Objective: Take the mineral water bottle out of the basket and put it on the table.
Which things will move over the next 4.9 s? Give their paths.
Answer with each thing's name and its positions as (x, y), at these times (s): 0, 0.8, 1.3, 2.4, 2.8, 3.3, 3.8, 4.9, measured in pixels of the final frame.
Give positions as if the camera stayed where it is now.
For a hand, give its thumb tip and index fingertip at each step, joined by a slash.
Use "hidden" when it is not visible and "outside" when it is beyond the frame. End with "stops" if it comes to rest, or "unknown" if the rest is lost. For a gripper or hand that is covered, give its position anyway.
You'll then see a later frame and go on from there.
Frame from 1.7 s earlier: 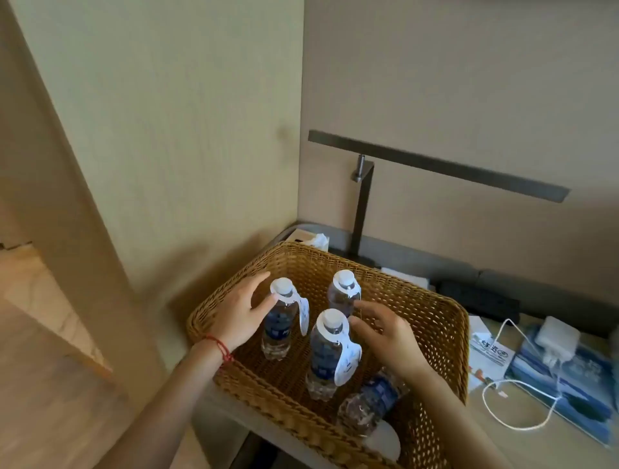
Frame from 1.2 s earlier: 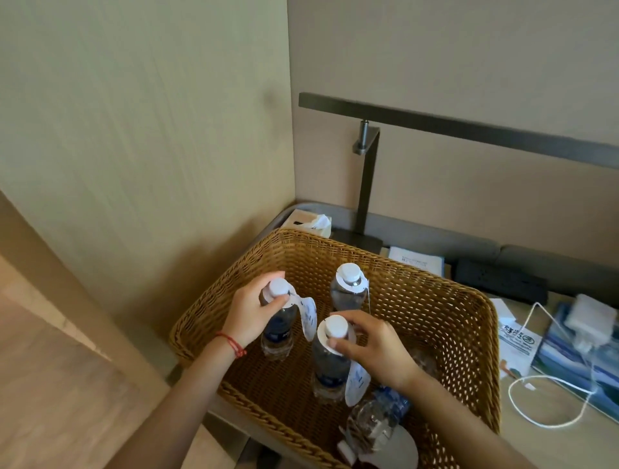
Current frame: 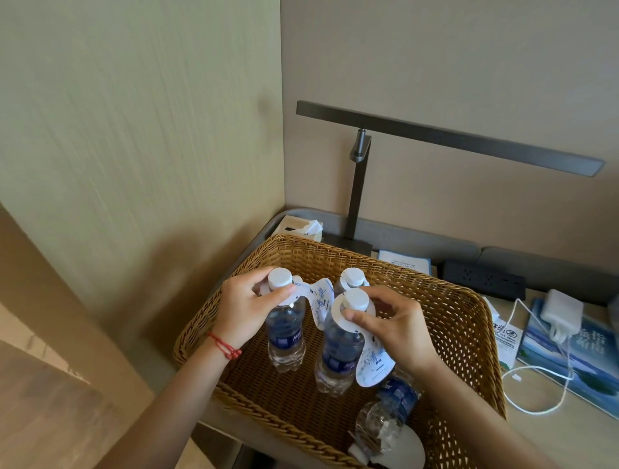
clear water bottle with blue label: (284, 324) (270, 326) (309, 416) hidden hidden outside outside (553, 420)
clear water bottle with blue label: (342, 345) (361, 352) outside hidden hidden hidden outside outside
white paper bottle-neck tag: (311, 294) (313, 286) (378, 352) hidden hidden outside outside (588, 392)
white paper bottle-neck tag: (369, 350) (407, 356) (568, 449) hidden hidden hidden outside outside
left hand: (294, 285)/(292, 271) (291, 263)/(290, 244) (334, 315)/(322, 286) unknown
right hand: (347, 314)/(349, 290) (377, 294)/(381, 261) (496, 345)/(481, 300) unknown

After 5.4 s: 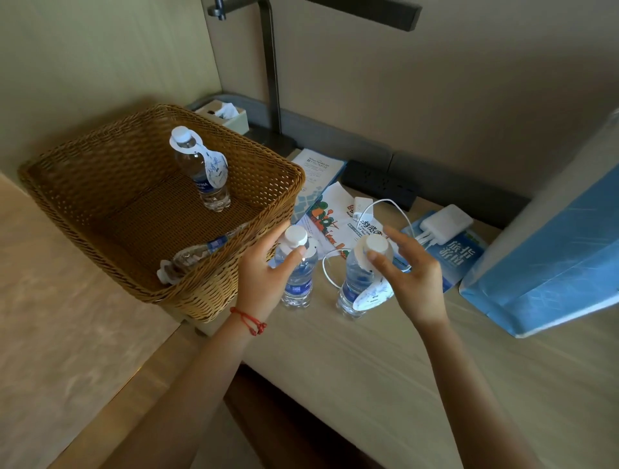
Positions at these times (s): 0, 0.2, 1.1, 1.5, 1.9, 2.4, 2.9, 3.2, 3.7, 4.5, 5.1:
clear water bottle with blue label: (297, 273) (298, 260) stops
clear water bottle with blue label: (202, 171) (202, 171) (202, 171) (202, 171) (202, 171) (202, 171) (201, 172) (196, 171) (154, 186) stops
white paper bottle-neck tag: (210, 161) (210, 161) (210, 161) (210, 161) (210, 161) (210, 161) (211, 160) (208, 158) (166, 163) (160, 161) (161, 161)
left hand: (303, 248)/(290, 217) (299, 262)/(290, 233) (98, 316)/(71, 279) (55, 231)/(41, 198) (91, 186)/(83, 161) (160, 145)/(156, 125) (195, 145)/(195, 131) (187, 144)/(186, 134) (147, 146)/(146, 144) (138, 143)/(138, 140) (138, 143)/(137, 140)
right hand: (369, 252)/(382, 226) (375, 263)/(389, 235) (212, 298)/(222, 260) (154, 228)/(169, 198) (167, 200)/(181, 176) (196, 176)/(207, 158) (193, 167)/(202, 148) (190, 175)/(202, 162) (166, 225)/(169, 207) (188, 264)/(190, 255) (187, 262)/(187, 255)

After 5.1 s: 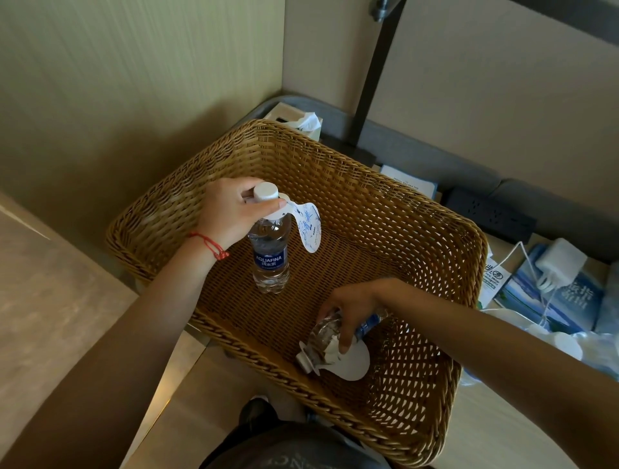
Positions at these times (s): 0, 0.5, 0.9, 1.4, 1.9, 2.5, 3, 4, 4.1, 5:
clear water bottle with blue label: (269, 243) (269, 242) (269, 240) (281, 226) (278, 226) (59, 436) outside outside outside outside
clear water bottle with blue label: (340, 330) (337, 309) (325, 290) (353, 253) (412, 260) (375, 398) outside outside hidden outside
white paper bottle-neck tag: (302, 218) (302, 217) (303, 213) (304, 195) (325, 181) hidden hidden hidden hidden outside
white paper bottle-neck tag: (342, 360) (292, 325) (273, 275) (319, 208) (377, 198) (263, 330) outside outside outside outside
left hand: (284, 199)/(273, 190) (284, 199)/(274, 188) (285, 199)/(276, 193) (292, 185)/(284, 176) (293, 154)/(292, 149) unknown
right hand: (340, 346)/(317, 326) (329, 313)/(304, 288) (326, 286)/(301, 259) (372, 230)/(342, 214) (454, 237)/(386, 204) (457, 417)/(318, 244) outside outside outside outside

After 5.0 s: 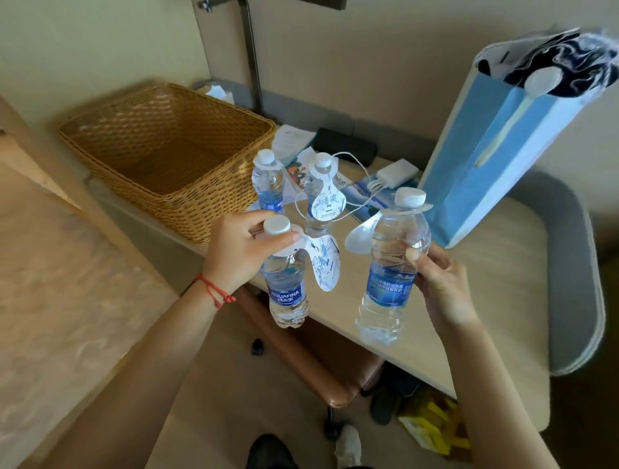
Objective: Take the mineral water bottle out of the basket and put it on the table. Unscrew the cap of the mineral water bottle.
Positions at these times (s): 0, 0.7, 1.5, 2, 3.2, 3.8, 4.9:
clear water bottle with blue label: (284, 277) (363, 241) (367, 236) (363, 237) (358, 237) stops
clear water bottle with blue label: (394, 268) (433, 229) (428, 240) (432, 241) stops
white paper bottle-neck tag: (318, 252) (394, 220) (399, 224) (390, 220) (377, 224) (382, 225) (381, 198)
white paper bottle-neck tag: (369, 229) (415, 204) (412, 218) (418, 219) stops
left hand: (299, 231)/(292, 226) (377, 209)/(364, 208) (380, 212)/(373, 199) (374, 218)/(360, 196) (355, 237)/(345, 212) (371, 238)/(360, 208) (370, 237)/(358, 207)
right hand: (404, 254)/(394, 240) (432, 232)/(430, 213) (429, 253)/(427, 224) (435, 253)/(435, 225) (381, 232)/(388, 220) (380, 221)/(378, 225) (379, 202)/(379, 211)

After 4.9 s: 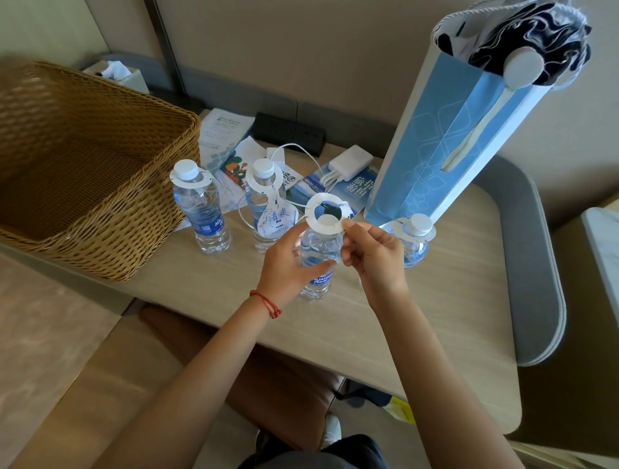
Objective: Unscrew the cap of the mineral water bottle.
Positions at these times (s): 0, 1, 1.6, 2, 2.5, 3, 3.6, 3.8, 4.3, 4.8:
white paper bottle-neck tag: (344, 219) (428, 338) stops
white paper bottle-neck tag: (395, 226) (395, 226) (395, 226) (395, 226) (392, 225) (396, 211) (451, 266) (449, 299) (432, 318) (433, 314)
left hand: (335, 260)/(316, 222) (358, 333)/(351, 308) (381, 301)/(367, 274) (409, 269)/(381, 237) (417, 262)/(386, 229) (417, 263)/(385, 229) (394, 300)/(380, 276) (395, 319)/(384, 295) (392, 340)/(382, 316) (354, 344)/(339, 319)
right hand: (342, 222)/(343, 237) (415, 346)/(414, 358) (429, 294)/(425, 303) (436, 224)/(430, 236) (424, 223)/(431, 235) (429, 214)/(437, 229) (480, 283)/(485, 296) (475, 313)/(476, 325) (454, 342)/(457, 342) (391, 335)/(392, 322)

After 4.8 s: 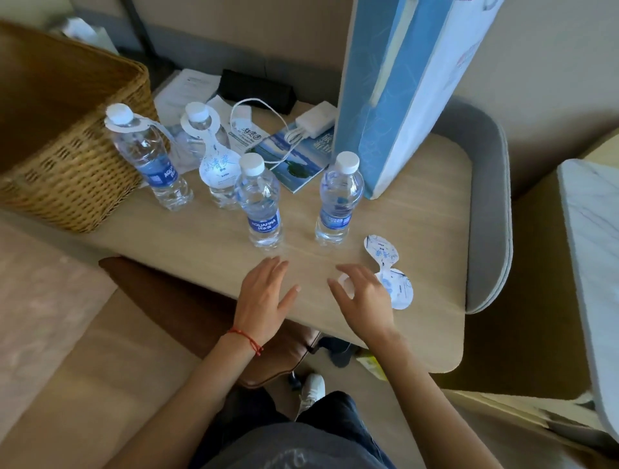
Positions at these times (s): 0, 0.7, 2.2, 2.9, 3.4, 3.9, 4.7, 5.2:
white paper bottle-neck tag: (150, 124) (150, 124) (151, 132) (140, 124) (128, 111) (173, 190) (181, 218) (181, 218)
left hand: (295, 286)/(284, 264) (147, 261)/(136, 237) (157, 163)/(138, 129) (155, 164)/(141, 133) (155, 163)/(138, 132) (142, 195)/(140, 178) (167, 209)/(169, 190) (190, 142)/(185, 117)
right hand: (330, 278)/(335, 267) (188, 254)/(200, 237) (154, 130)/(146, 140) (148, 124)/(132, 128) (138, 117)/(125, 123) (179, 204)/(175, 214) (198, 207)/(191, 209) (204, 101)/(190, 103)

